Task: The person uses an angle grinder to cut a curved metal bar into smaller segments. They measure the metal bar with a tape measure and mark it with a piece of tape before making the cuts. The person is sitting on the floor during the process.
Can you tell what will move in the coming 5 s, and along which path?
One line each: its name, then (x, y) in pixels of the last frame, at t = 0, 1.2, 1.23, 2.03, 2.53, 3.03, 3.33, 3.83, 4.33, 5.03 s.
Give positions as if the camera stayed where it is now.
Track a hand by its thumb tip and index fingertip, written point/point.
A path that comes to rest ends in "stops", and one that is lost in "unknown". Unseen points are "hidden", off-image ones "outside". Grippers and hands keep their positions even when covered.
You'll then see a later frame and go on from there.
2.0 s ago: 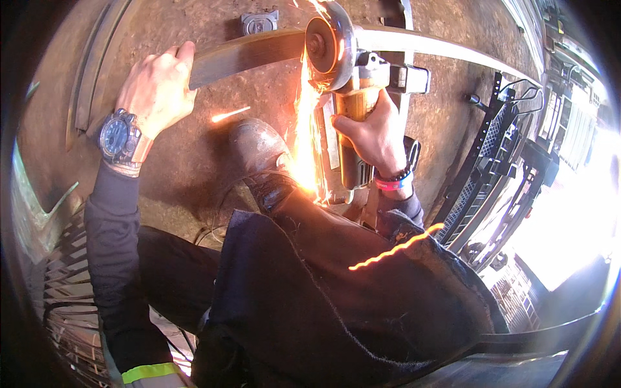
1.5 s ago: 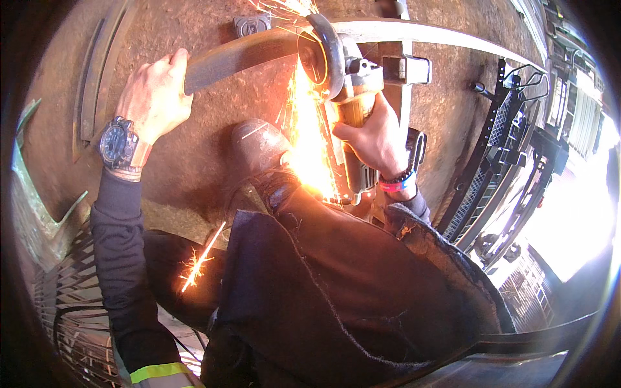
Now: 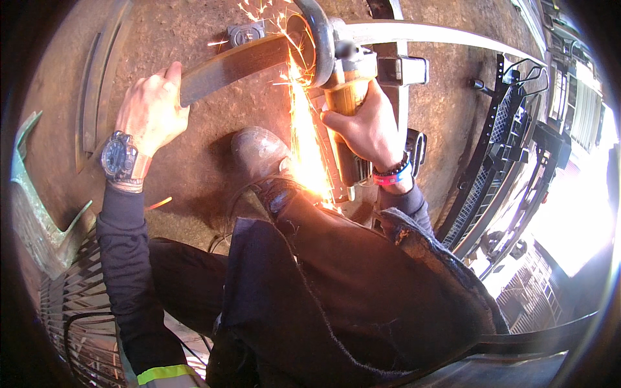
orange angle grinder: (343, 76) (341, 80) (341, 82) (339, 78) (341, 93) (340, 78) (340, 79) (339, 92) (340, 76) (340, 87)
right hand: (327, 112)/(350, 85) (325, 116)/(350, 88) (326, 118)/(351, 90) (323, 112)/(351, 87) (329, 126)/(353, 98) (328, 115)/(347, 87) (328, 116)/(348, 88) (327, 126)/(353, 99) (327, 113)/(354, 87) (331, 122)/(350, 94)

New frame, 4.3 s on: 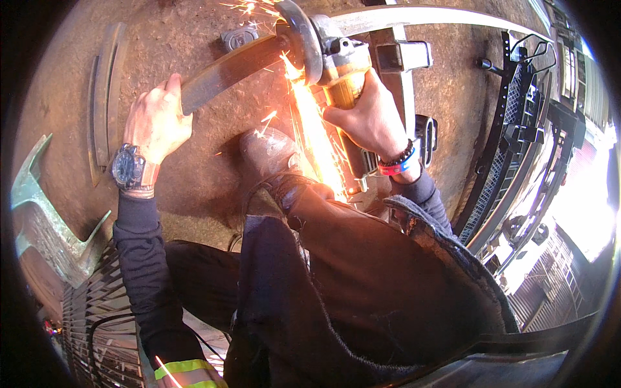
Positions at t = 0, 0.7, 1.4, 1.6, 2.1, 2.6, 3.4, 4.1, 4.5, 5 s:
orange angle grinder: (338, 68) (339, 79) (340, 85) (341, 83) (338, 76) (341, 75) (340, 75) (338, 79) (373, 86) (356, 97)
left hand: (180, 112)/(173, 77) (181, 109)/(175, 78) (181, 111)/(174, 79) (181, 110)/(174, 77) (181, 110)/(175, 79) (183, 108)/(177, 79) (184, 109)/(176, 76) (185, 111)/(176, 78) (206, 108)/(183, 79) (216, 100)/(194, 84)
right hand: (327, 106)/(353, 77) (333, 115)/(351, 85) (331, 120)/(356, 92) (330, 118)/(355, 90) (330, 112)/(353, 85) (329, 112)/(355, 81) (327, 109)/(353, 79) (324, 112)/(351, 84) (355, 123)/(381, 81) (349, 137)/(382, 67)

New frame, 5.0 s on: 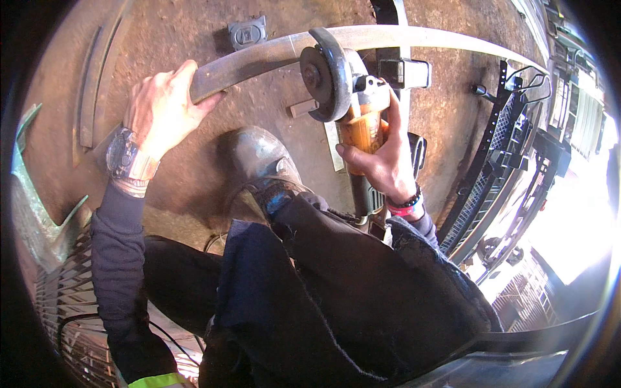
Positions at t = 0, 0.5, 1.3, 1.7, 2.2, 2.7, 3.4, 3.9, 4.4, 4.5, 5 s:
orange angle grinder: (356, 109) (356, 107) (357, 103) (356, 98) (352, 85) (354, 98) (351, 81) (353, 105) (352, 90) stops
long curved metal bar: (380, 36) (381, 37) (376, 42) (382, 43) (385, 42) (393, 41) (388, 41) (391, 40) stops
left hand: (213, 92)/(193, 71) (214, 93)/(193, 69) (209, 98)/(189, 81) (211, 101)/(189, 84) stops
right hand: (343, 148)/(386, 83) (343, 144)/(384, 82) (346, 145)/(386, 86) (344, 138)/(386, 79) (339, 125)/(383, 66) (343, 136)/(388, 75) (336, 120)/(385, 59) (342, 143)/(387, 82) (340, 131)/(388, 69) (339, 126)/(387, 65) (341, 130)/(388, 70)

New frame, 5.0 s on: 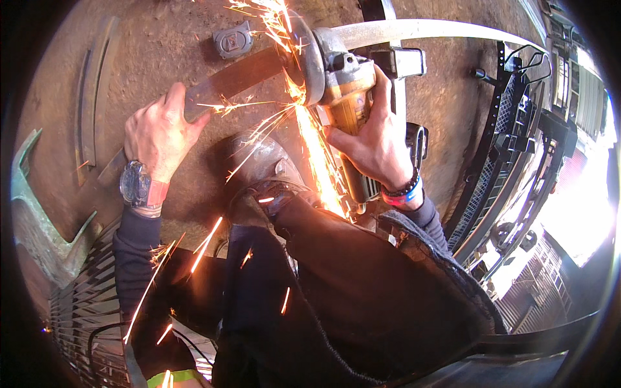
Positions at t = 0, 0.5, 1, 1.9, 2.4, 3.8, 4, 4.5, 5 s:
orange angle grinder: (341, 87) (342, 91) (340, 78) (344, 99) (346, 99) (335, 96) stops
long curved metal bar: (378, 31) (376, 33) (374, 33) (376, 32) (371, 34) (391, 30) stops
right hand: (333, 127)/(376, 62) (334, 132)/(377, 66) (330, 120)/(375, 54) (335, 138)/(375, 74) (333, 141)/(369, 78) (331, 133)/(369, 74) (330, 131)/(371, 71) (329, 132)/(366, 73) (326, 130)/(364, 74)

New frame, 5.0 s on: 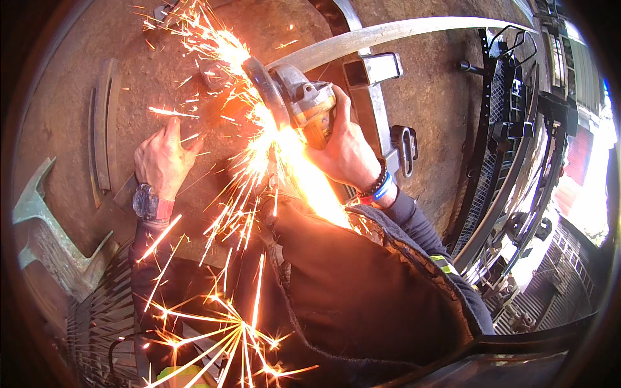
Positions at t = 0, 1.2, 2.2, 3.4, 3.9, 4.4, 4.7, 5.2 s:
orange angle grinder: (306, 111) (315, 106) (305, 103) (304, 102) (303, 102) (297, 99) (296, 98) (336, 95)
long curved metal bar: (357, 39) (328, 48) (343, 40) (351, 41) (351, 39) (349, 37) (352, 35) (362, 24)
left hand: (198, 137)/(176, 128) (199, 138)/(181, 122) (197, 141)/(178, 130) (198, 140)/(177, 129) (198, 138)/(178, 129) (195, 140)/(177, 128) (193, 139)/(175, 128) (182, 132)/(168, 116)
right hand: (305, 143)/(333, 86) (310, 144)/(338, 80) (307, 142)/(334, 80) (305, 138)/(334, 78) (305, 142)/(333, 81) (300, 140)/(330, 78) (298, 139)/(330, 75) (325, 133)/(355, 78)

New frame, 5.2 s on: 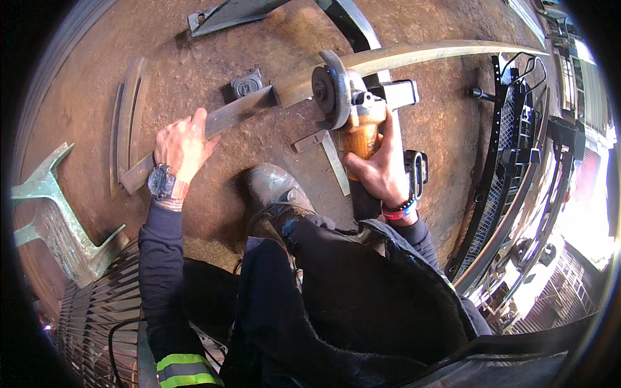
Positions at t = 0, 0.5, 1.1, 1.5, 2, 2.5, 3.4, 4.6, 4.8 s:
orange angle grinder: (359, 118) (346, 115) (343, 117) (359, 122) (299, 49) (162, 64) (204, 167) (202, 170) (201, 171)
long curved metal bar: (390, 57) (390, 57) (390, 57) (390, 57) (390, 57) (390, 57) (403, 55) (268, 44) (283, 42)
short curved metal bar segment: (206, 127) (196, 121) (204, 125) (128, 124) (156, 156) stops
left hand: (209, 137)/(199, 120) (200, 136)/(187, 115) (210, 136)/(198, 115) (153, 124)/(127, 123) (282, 164)/(268, 135) (180, 182)/(143, 124) (230, 195)/(204, 197) (234, 229)/(232, 207) (238, 220)/(238, 206)
right hand: (346, 153)/(377, 104) (337, 151)/(374, 90) (337, 155)/(372, 91) (347, 157)/(383, 107) (277, 77)/(310, 23) (144, 113)/(174, 41) (405, 68)/(393, 43) (236, 67)/(220, 44) (276, 91)/(281, 76)

